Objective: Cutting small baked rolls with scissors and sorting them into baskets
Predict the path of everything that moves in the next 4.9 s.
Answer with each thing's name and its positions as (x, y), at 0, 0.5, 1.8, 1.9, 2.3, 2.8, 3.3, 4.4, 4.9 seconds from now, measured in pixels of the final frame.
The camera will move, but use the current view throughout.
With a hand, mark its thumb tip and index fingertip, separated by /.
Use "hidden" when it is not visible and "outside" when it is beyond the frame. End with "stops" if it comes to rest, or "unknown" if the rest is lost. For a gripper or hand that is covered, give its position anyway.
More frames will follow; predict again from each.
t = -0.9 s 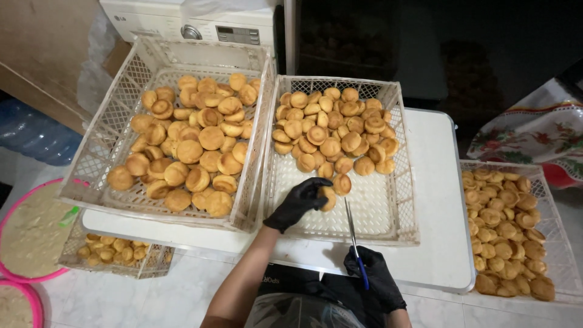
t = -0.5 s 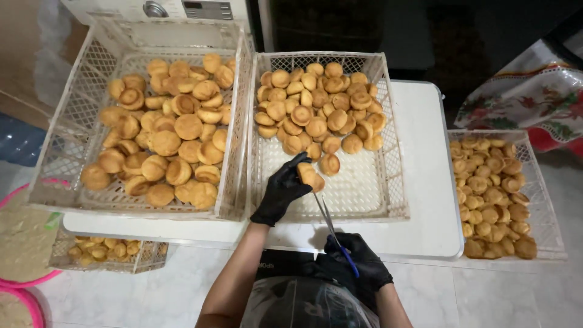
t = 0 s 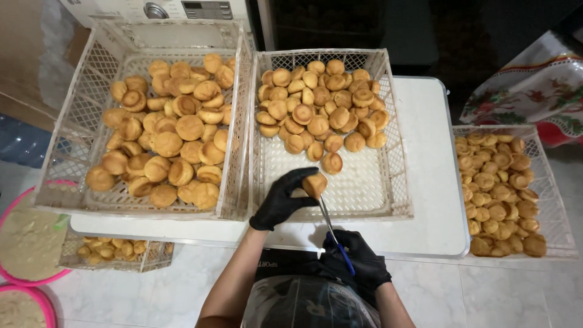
blue-handled scissors: (334, 237) (343, 231) (347, 224) (344, 227) (333, 231) (334, 232) (350, 226) (348, 216) (349, 220)
small golden baked roll: hidden hidden (307, 168) (307, 169) (301, 170) (312, 183) (301, 190) hidden hidden
left hand: (320, 204)/(316, 171) (315, 204)/(318, 176) (313, 172)/(314, 156) (309, 171)/(309, 155) (301, 171)/(302, 152) (311, 186)/(316, 169) (301, 193)/(309, 175) (160, 158)/(158, 132) (310, 179)/(312, 159)
right hand: (326, 253)/(333, 252) (329, 242)/(337, 249) (337, 232)/(340, 234) (336, 232)/(340, 238) (327, 247)/(328, 242) (334, 241)/(333, 241) (338, 234)/(342, 241) (337, 230)/(341, 231) (337, 229)/(341, 232)

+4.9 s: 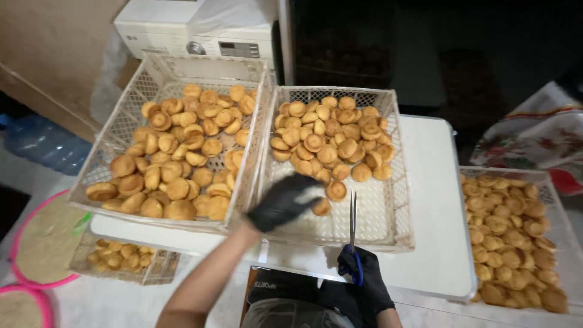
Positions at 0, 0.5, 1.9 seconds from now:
blue-handled scissors: (353, 246) (382, 252) (336, 251)
small golden baked roll: (321, 206) hidden (317, 194)
left hand: (317, 199)/(320, 181) (321, 214)/(333, 205) (322, 211)/(314, 180)
right hand: (341, 254)/(344, 257) (367, 261)/(371, 268) (329, 267)/(328, 264)

